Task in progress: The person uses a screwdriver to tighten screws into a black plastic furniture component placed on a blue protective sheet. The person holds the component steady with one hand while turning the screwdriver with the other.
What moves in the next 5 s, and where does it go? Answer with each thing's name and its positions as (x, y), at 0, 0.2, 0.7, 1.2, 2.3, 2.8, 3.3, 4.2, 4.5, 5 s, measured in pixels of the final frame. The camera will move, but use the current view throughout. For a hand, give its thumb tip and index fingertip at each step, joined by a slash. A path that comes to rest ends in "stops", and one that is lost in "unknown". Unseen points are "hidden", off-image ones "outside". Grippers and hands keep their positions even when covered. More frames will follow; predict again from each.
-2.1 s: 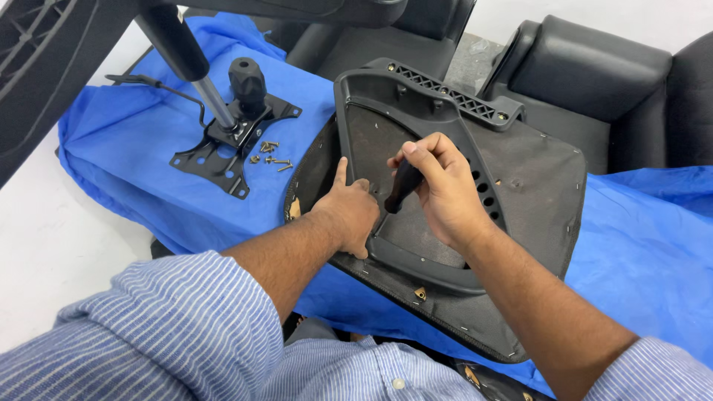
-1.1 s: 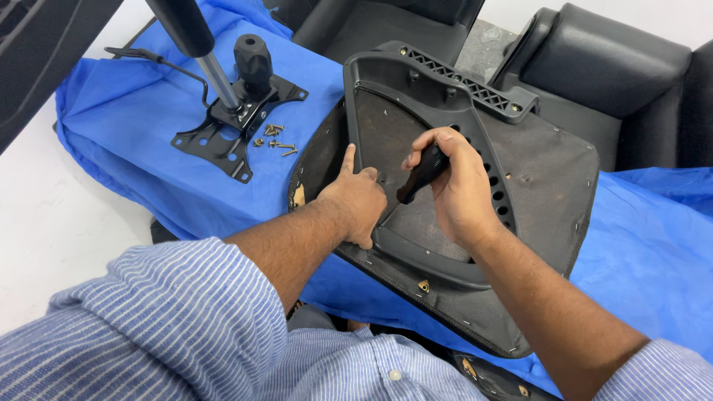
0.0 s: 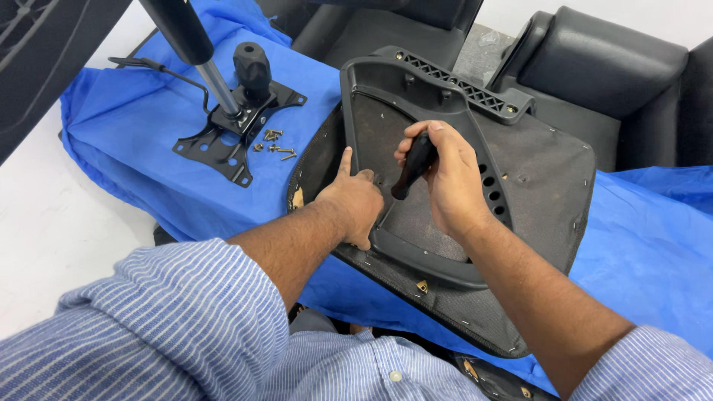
black-handled screwdriver: (407, 179) (409, 181) (406, 181) (404, 178) (391, 181) (398, 180) (398, 183) stops
right hand: (436, 128)/(412, 137) (439, 122)/(424, 133) (426, 126)/(413, 136) (430, 121)/(406, 136) (413, 129)/(400, 139) (412, 131)/(403, 142) (412, 135)/(393, 146) (418, 143)/(399, 152) (411, 141)/(403, 153) (419, 137)/(414, 147)

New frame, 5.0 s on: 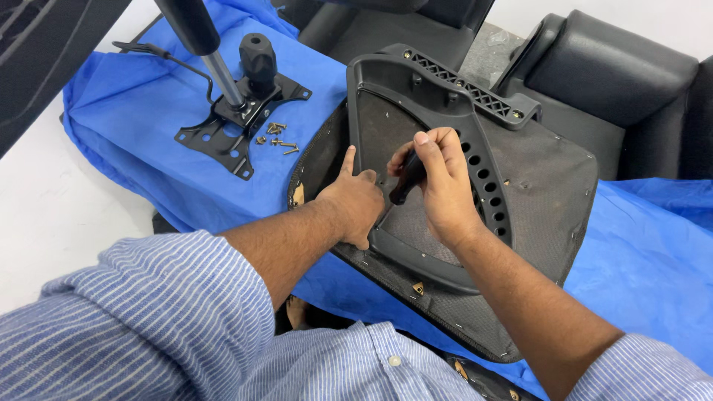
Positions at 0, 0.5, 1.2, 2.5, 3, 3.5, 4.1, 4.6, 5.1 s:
right hand: (424, 136)/(419, 145) (426, 134)/(415, 145) (426, 139)/(419, 143) (422, 144)/(420, 151) (412, 153)/(395, 146) (400, 165)/(410, 165) (399, 183)/(410, 157) (408, 195)/(402, 181) (409, 197)/(399, 178)

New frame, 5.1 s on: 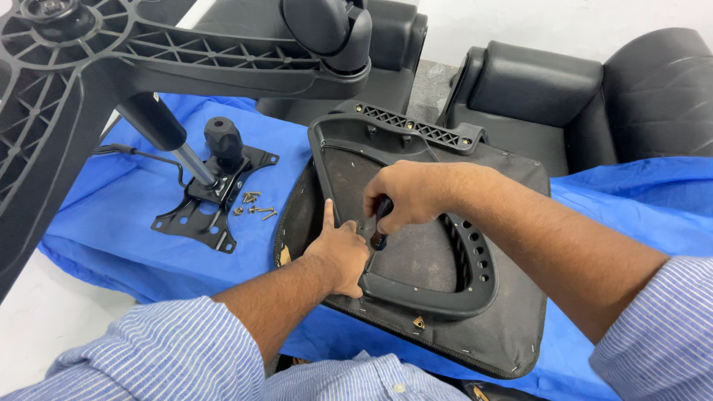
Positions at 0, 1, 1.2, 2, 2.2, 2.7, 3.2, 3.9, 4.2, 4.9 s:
right hand: (389, 234)/(377, 216) (388, 233)/(385, 226) (393, 238)/(382, 214) (391, 232)/(366, 193) (374, 204)/(361, 194) (361, 218)/(382, 196) (382, 202)/(363, 194) (389, 178)/(369, 195) (381, 189)/(374, 197) (386, 187)/(373, 190)

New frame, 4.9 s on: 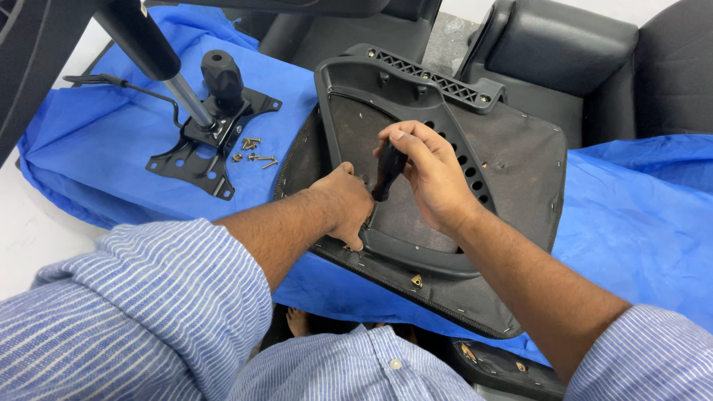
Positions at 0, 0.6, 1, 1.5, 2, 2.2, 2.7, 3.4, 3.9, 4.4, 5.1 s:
right hand: (397, 135)/(383, 139) (390, 123)/(386, 131) (425, 140)/(397, 147) (408, 138)/(386, 146) (396, 144)/(380, 135) (416, 140)/(385, 135) (409, 144)/(388, 134) (393, 160)/(406, 144) (387, 163)/(380, 140) (411, 134)/(385, 150) (404, 131)/(392, 137)

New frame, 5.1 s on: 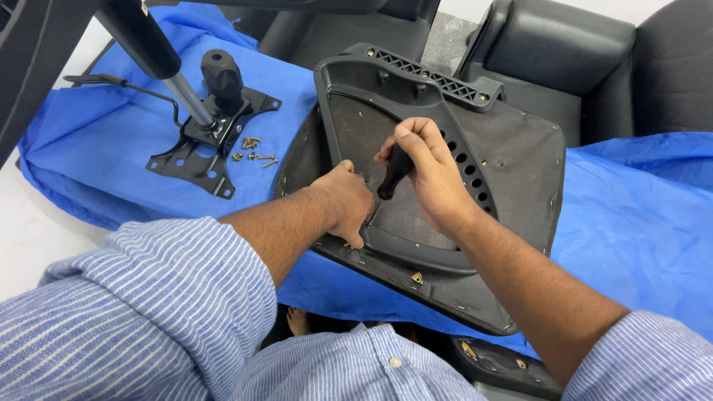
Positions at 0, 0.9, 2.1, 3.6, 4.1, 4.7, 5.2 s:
right hand: (404, 129)/(392, 135) (407, 122)/(383, 137) (399, 137)/(386, 131) (409, 123)/(396, 132) (419, 119)/(389, 138) (423, 117)/(392, 143) (417, 123)/(388, 143)

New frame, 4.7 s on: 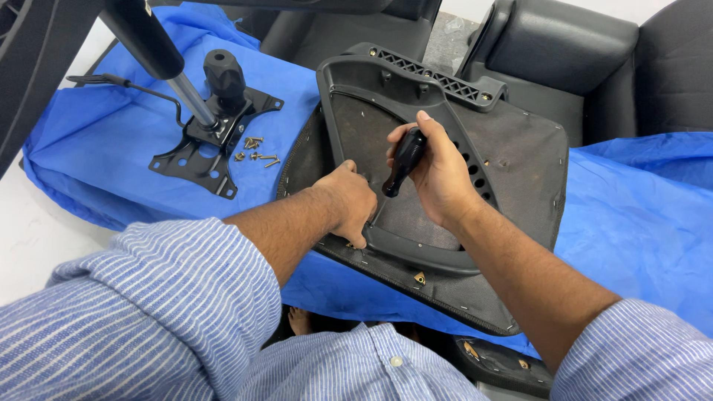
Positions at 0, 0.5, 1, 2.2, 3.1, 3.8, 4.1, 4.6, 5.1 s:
black-handled screwdriver: (398, 176) (395, 175) (391, 175) (392, 177) (426, 169) (404, 173) (395, 175) (381, 178) (381, 178)
left hand: (358, 250)/(351, 222) (358, 250)/(351, 222) (358, 250)/(350, 221) (358, 251)/(350, 220) (373, 253)/(361, 218) (372, 230)/(372, 207) (370, 227)/(377, 208) (374, 231)/(374, 215) (371, 228)/(369, 220)
right hand: (425, 114)/(394, 140) (419, 120)/(390, 140) (415, 124)/(385, 129) (423, 114)/(390, 142) (403, 147)/(407, 127) (402, 194)/(400, 187) (394, 208)/(396, 205) (396, 209)/(394, 202) (400, 204)/(395, 203)

